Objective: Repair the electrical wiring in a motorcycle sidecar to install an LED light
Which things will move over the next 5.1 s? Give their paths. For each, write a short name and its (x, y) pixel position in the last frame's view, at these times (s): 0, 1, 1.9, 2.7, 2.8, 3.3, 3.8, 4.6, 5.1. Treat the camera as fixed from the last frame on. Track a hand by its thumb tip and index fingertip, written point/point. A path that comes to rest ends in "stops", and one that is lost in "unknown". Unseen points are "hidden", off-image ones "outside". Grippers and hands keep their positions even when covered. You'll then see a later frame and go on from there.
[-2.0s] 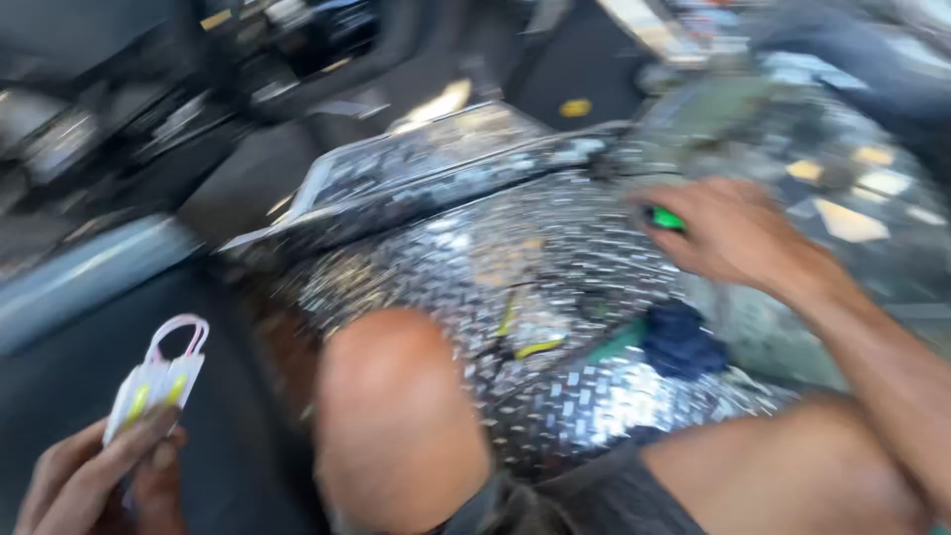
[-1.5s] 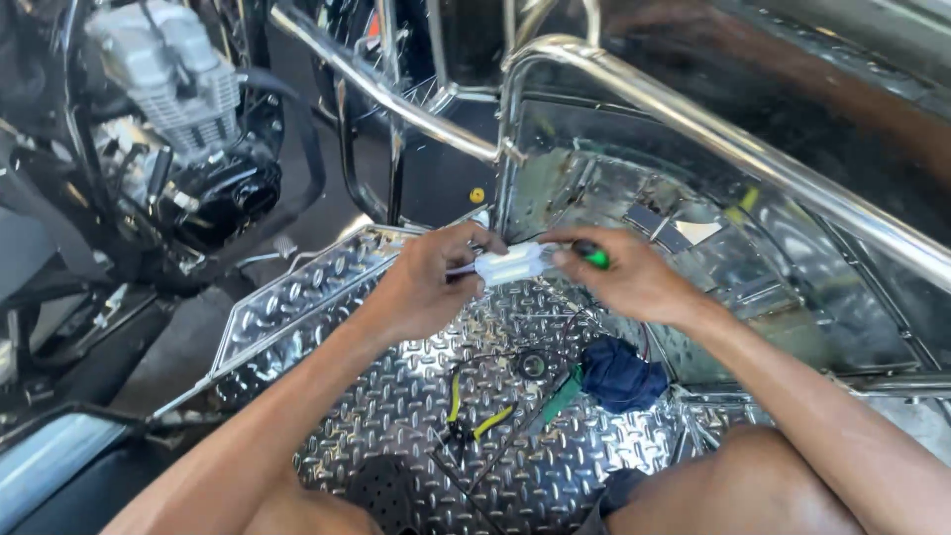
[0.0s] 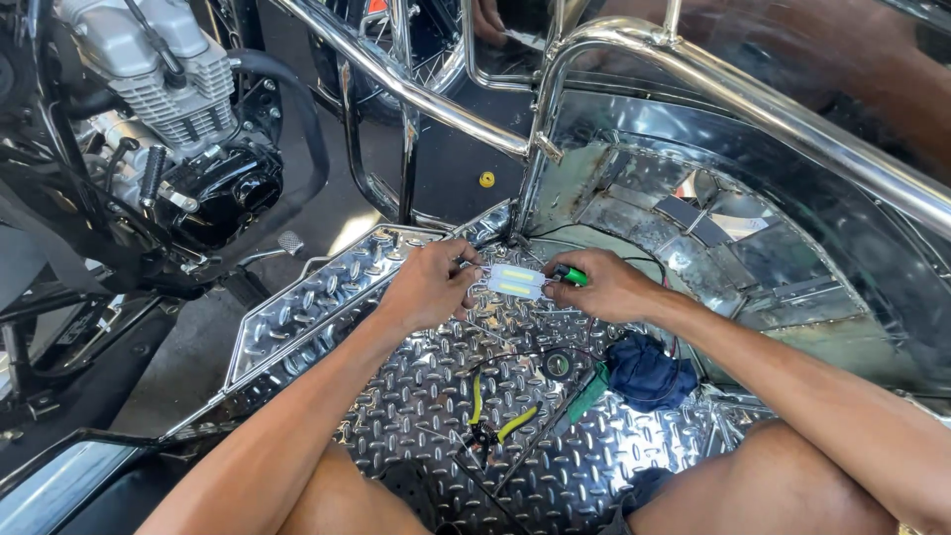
white LED module with yellow strips: (514, 279) (554, 291) (521, 295) (512, 298) (514, 296) (534, 282) (527, 264) (522, 277) (555, 340)
green lighter: (572, 275) (603, 293) (720, 214) (665, 220) (668, 223) (609, 258) (581, 275) (573, 280) (578, 324)
left hand: (472, 278)/(483, 273) (513, 281)/(524, 275) (495, 286)/(505, 281) (480, 284)/(490, 277) (486, 287)/(495, 281) (492, 268)/(503, 264) (501, 263)/(500, 245) (496, 266)/(495, 252) (500, 250)/(492, 248)
right hand: (548, 291)/(546, 291) (582, 308)/(575, 306) (703, 215)/(717, 203) (650, 235)/(632, 197) (658, 212)/(634, 181) (581, 260)/(564, 238) (548, 279)/(550, 289) (543, 292)/(552, 307) (580, 342)/(583, 340)

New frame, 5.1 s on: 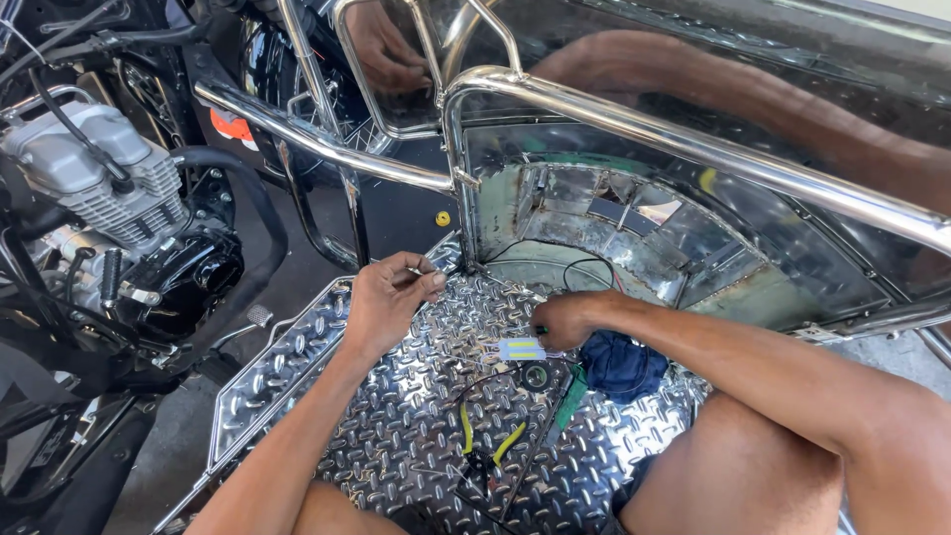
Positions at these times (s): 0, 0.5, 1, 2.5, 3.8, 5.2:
left hand: (442, 273)/(436, 274) (423, 269)/(429, 274) (428, 289)/(431, 287) (422, 292)/(440, 271) (432, 303)/(445, 294) (428, 309)/(439, 286)

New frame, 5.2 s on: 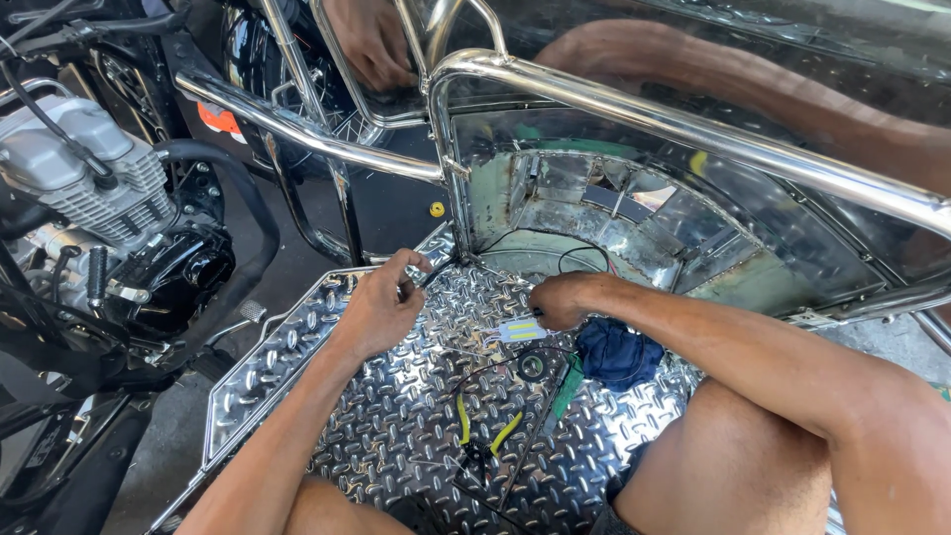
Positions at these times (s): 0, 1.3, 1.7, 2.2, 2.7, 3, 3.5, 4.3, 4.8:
left hand: (419, 300)/(430, 276) (423, 305)/(437, 282) (430, 310)/(443, 283) (744, 323)/(733, 320) unknown

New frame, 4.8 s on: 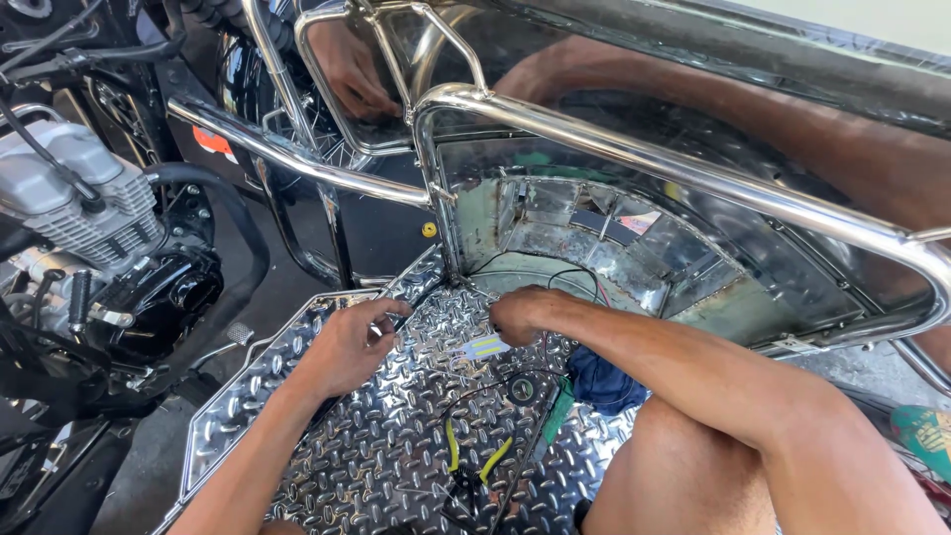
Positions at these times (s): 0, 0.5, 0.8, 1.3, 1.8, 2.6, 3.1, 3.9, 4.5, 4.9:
white LED module with yellow strips: (484, 346) (484, 346) (484, 344) (481, 345) (482, 344) (454, 303) (589, 180) (732, 70) (689, 70) (678, 82)
green lighter: hidden hidden hidden hidden hidden hidden (652, 225) (717, 356) hidden hidden
left hand: (395, 344)/(411, 315) (393, 344)/(410, 315) (392, 345)/(410, 316) (393, 348)/(410, 320) (394, 351)/(408, 321) (398, 326)/(392, 290) (591, 198)/(557, 168) (753, 89)/(755, 77) (694, 97)/(697, 63) (675, 110)/(681, 68)
right hand: (502, 338)/(513, 330) (504, 337)/(511, 334) (503, 338)/(511, 334) (500, 338)/(506, 332) (500, 338)/(505, 334) (484, 310)/(491, 309) (615, 205)/(622, 208) (694, 362)/(702, 369) unknown

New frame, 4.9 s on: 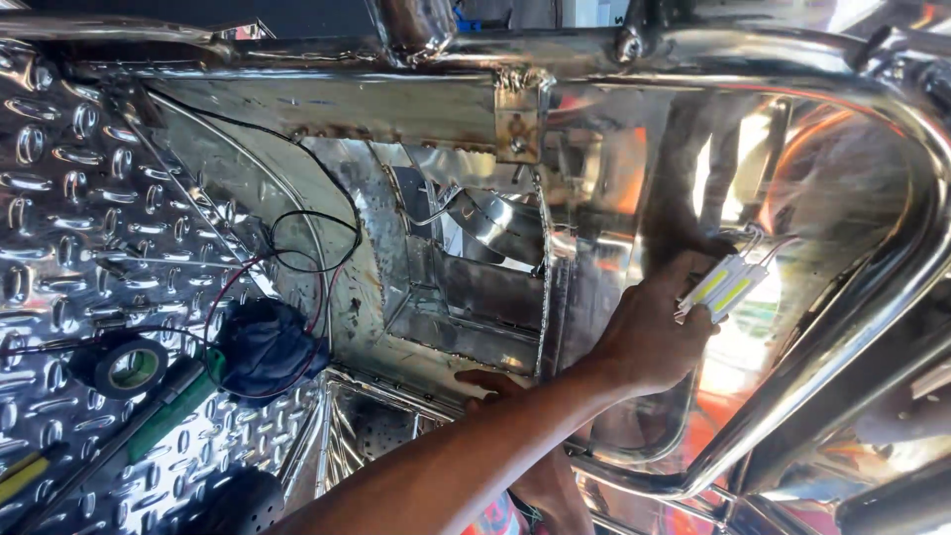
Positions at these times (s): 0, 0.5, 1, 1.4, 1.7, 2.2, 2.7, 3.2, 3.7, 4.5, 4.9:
white LED module with yellow strips: (724, 288) (718, 304) (722, 365) (777, 395) (815, 402) (915, 468) outside outside outside (425, 287) (379, 326)
green lighter: hidden hidden (525, 505) (536, 517) (530, 511) (524, 497) (523, 500) (525, 505) (525, 512) (534, 532) (527, 511)
left hand: (709, 310)/(724, 271) (698, 329)/(703, 288) (716, 372)/(688, 306) (712, 342)/(720, 333) (725, 332)/(729, 309) (759, 348)/(774, 322) (775, 348)/(776, 317) (785, 356)/(793, 304) (796, 359)/(793, 317) (390, 244)/(368, 228) (350, 260)/(336, 263)

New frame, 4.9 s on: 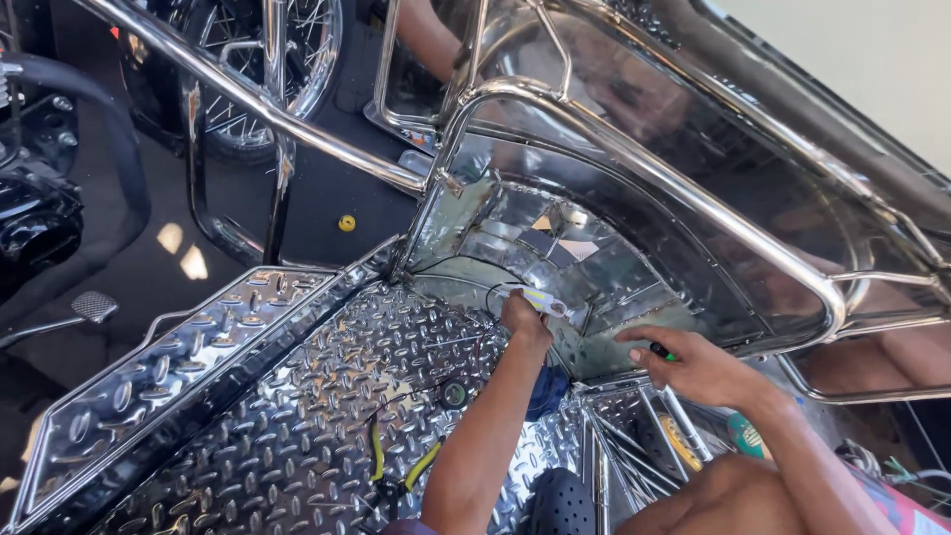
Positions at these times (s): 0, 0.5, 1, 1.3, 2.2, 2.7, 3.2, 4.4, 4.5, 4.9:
white LED module with yellow strips: (538, 300) (499, 329) (460, 358) stops
green lighter: (664, 352) (662, 367) (666, 379) (636, 352) (577, 246) (542, 182) (527, 178) (588, 247) (562, 260) (515, 264)
red and black wire: (501, 294) (501, 294) (515, 299) (509, 305) (585, 281) (496, 191) (484, 172) (564, 264) (546, 275) (502, 281)
left hand: (523, 284)/(526, 294) (484, 323)/(452, 320) (476, 255)/(480, 256) (466, 260)/(457, 253) (437, 230)/(439, 225) (440, 226)/(442, 225) (464, 159)/(442, 160) (459, 156)/(427, 123) (466, 179)/(426, 143) (426, 293)/(446, 281)
right hand: (634, 355)/(616, 344) (633, 369)/(612, 357) (636, 378)/(608, 365) (608, 350)/(587, 338) (567, 233)/(571, 232) (547, 120)/(541, 90) (535, 106)/(519, 98) (561, 248)/(562, 247) (543, 266)/(546, 264) (500, 272)/(497, 268)

